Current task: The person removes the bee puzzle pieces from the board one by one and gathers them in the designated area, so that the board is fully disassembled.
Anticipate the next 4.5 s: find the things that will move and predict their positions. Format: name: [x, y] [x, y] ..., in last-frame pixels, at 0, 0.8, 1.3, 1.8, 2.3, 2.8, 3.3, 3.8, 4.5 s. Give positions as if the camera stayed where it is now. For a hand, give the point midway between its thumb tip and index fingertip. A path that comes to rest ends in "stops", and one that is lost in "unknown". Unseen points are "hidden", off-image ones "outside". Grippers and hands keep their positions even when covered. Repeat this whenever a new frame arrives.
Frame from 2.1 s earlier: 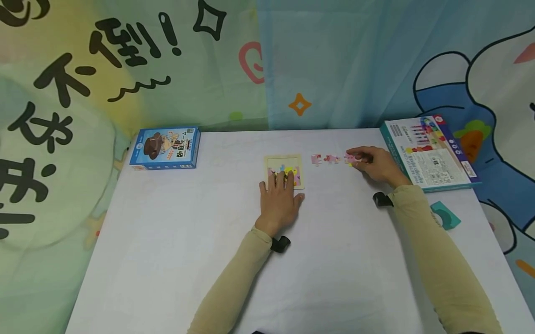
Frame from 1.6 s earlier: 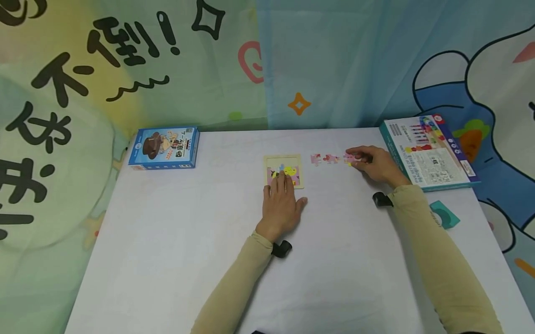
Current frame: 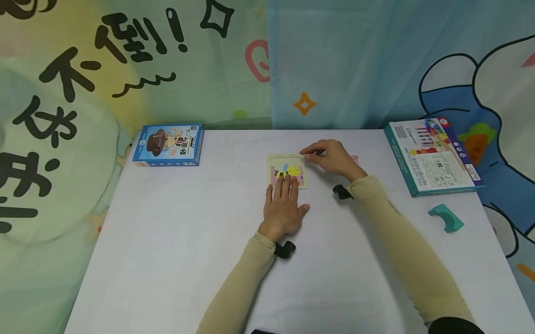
pink edge puzzle piece with bee tail: [275, 172] [275, 172] [275, 172] [276, 169] [290, 161] [320, 159] [326, 171] stops
right hand: [309, 155] [280, 167] [281, 167] [282, 164] [298, 157] [326, 159] [334, 168] stops

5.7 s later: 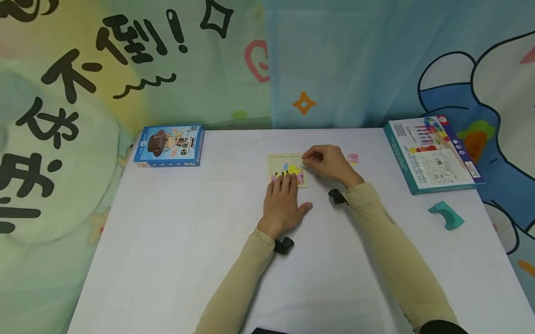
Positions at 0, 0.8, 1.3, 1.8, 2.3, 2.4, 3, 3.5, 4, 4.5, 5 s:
puzzle piece with bee stripes and blue wing: [286, 169] [286, 171] [286, 169] [287, 170] [288, 170] [288, 170] [287, 169] [290, 163] [311, 156] [331, 166] [341, 174]
right hand: [310, 160] [292, 163] [292, 162] [292, 163] [293, 164] [293, 164] [292, 162] [296, 155] [318, 150] [336, 156] [347, 168]

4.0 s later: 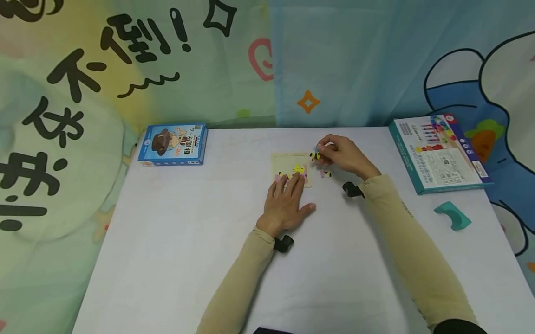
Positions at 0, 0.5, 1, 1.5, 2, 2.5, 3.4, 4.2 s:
puzzle piece with bee stripes and blue wing: [315, 155] [335, 165] [345, 174] [346, 174] [344, 175] [344, 175] hidden hidden
right hand: [322, 149] [340, 155] [352, 167] [352, 173] [351, 174] [351, 173] [308, 164] [307, 167]

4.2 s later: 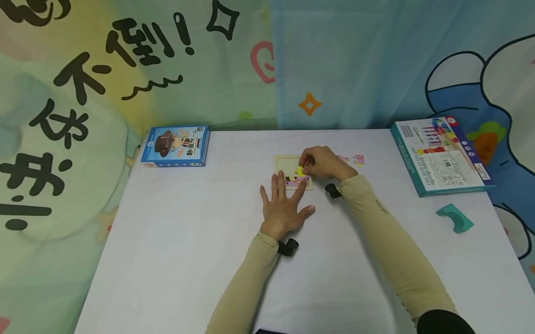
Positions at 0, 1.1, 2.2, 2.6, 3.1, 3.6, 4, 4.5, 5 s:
puzzle piece with yellow bee head: [302, 171] [315, 162] [361, 164] [368, 172] [364, 176] stops
right hand: [309, 169] [323, 161] [368, 161] [373, 171] [371, 173] [369, 173] [370, 173] [370, 167] [345, 161]

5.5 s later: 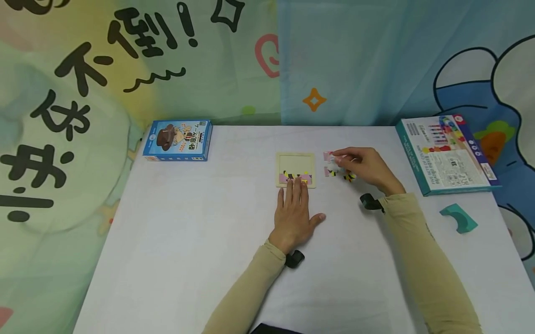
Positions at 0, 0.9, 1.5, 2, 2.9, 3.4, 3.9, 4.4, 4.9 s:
pink corner puzzle piece with bee stripes: [285, 177] [285, 177] [285, 177] [284, 173] [287, 166] [310, 158] [331, 172] [335, 186] [332, 188]
left hand: [319, 196] [322, 191] [322, 188] [321, 189] [321, 188] [321, 186] [318, 185] stops
right hand: [338, 158] [312, 155] [293, 158] [290, 167] [294, 161] [316, 152] [337, 170] [341, 185] [339, 188]

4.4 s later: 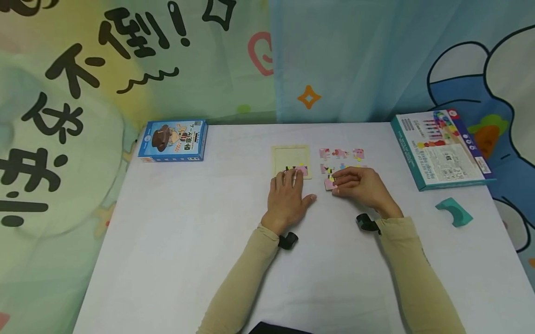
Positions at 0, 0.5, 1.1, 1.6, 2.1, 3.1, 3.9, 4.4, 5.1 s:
pink edge puzzle piece with bee legs: [292, 169] [292, 169] [292, 169] [292, 169] [292, 169] [290, 172] [290, 169] [304, 155] [337, 164]
right hand: [338, 183] [335, 186] [336, 188] [335, 188] [323, 172] [292, 168] [294, 165] [306, 155] [345, 165]

